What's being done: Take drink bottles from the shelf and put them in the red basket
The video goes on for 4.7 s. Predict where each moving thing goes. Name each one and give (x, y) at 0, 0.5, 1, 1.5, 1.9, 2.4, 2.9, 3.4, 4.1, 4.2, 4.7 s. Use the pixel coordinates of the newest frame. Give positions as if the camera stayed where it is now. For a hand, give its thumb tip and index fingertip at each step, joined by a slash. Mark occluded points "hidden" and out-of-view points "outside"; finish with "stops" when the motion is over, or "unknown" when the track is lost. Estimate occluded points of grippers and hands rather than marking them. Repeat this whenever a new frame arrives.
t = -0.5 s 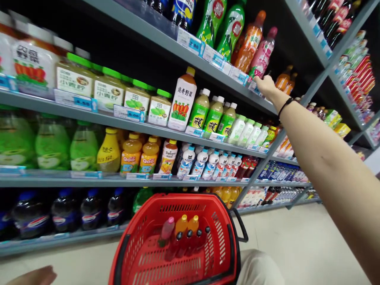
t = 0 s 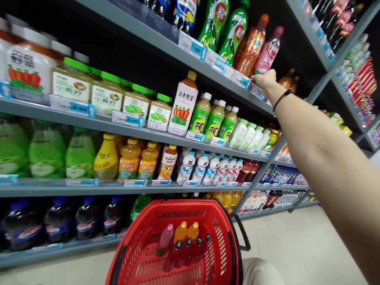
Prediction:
pink-capped bottle with pink and green label: (267, 55) (291, 97) (214, 214) (205, 249) (189, 231) (186, 251) (186, 254) (189, 252) (191, 258) (193, 260) (197, 264)
right hand: (254, 72)/(264, 75) (282, 100)/(274, 101) (211, 223)/(209, 222) (205, 264)/(198, 270) (193, 241)/(180, 274) (186, 259)/outside (184, 263)/outside (186, 261)/outside (187, 275)/outside (189, 276)/outside outside

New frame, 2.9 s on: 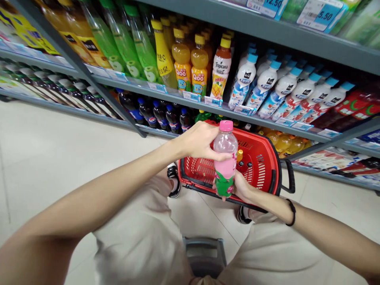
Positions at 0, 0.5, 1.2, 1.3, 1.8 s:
pink-capped bottle with pink and green label: (225, 162) (228, 161) (228, 165) (230, 168) (233, 173)
left hand: (232, 157)/(214, 145) (232, 164)/(222, 143) (233, 166)/(219, 146) (234, 166)/(221, 148) (240, 171)/(221, 154)
right hand: (223, 167)/(214, 179) (225, 167)/(216, 179) (223, 175)/(217, 191) (225, 177)/(220, 195) (222, 191)/(219, 206)

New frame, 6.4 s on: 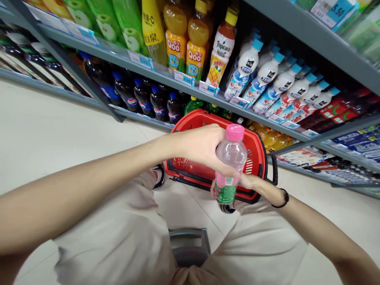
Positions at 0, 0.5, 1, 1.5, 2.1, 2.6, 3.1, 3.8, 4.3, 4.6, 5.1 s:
pink-capped bottle with pink and green label: (229, 166) (225, 163) (224, 161) (224, 164) (222, 161) (221, 163) (221, 164) (221, 166) (224, 166) (229, 166) (233, 169)
left hand: (238, 178)/(234, 163) (232, 170)/(227, 157) (231, 165)/(222, 153) (227, 174)/(218, 158) (227, 170)/(214, 156) (225, 174)/(211, 159) (227, 175)/(213, 160) (225, 176)/(213, 163) (230, 177)/(217, 163) (235, 177)/(224, 161) (241, 180)/(234, 159)

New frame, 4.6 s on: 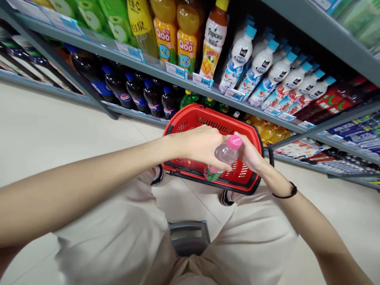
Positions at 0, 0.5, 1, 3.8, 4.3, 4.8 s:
pink-capped bottle with pink and green label: (223, 158) (228, 161) (227, 158) (224, 151) stops
left hand: (230, 168)/(219, 153) (236, 171)/(229, 152) (233, 167)/(226, 150) (228, 158)/(219, 148) (228, 160)/(219, 149) (229, 156)/(220, 148)

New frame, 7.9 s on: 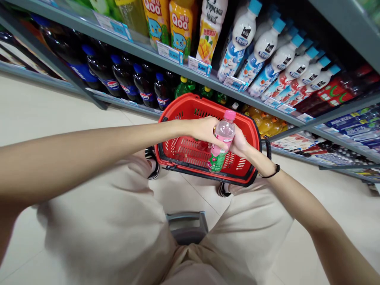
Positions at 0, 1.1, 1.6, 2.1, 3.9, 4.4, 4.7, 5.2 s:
pink-capped bottle with pink and green label: (222, 142) (222, 142) (221, 143) (221, 145) (228, 150) stops
left hand: (225, 149)/(221, 141) (224, 150)/(220, 143) (223, 149)/(221, 141) (224, 152)/(219, 142) (229, 161)/(223, 149) (230, 157)/(225, 143) (232, 159)/(228, 145) (230, 162)/(227, 147)

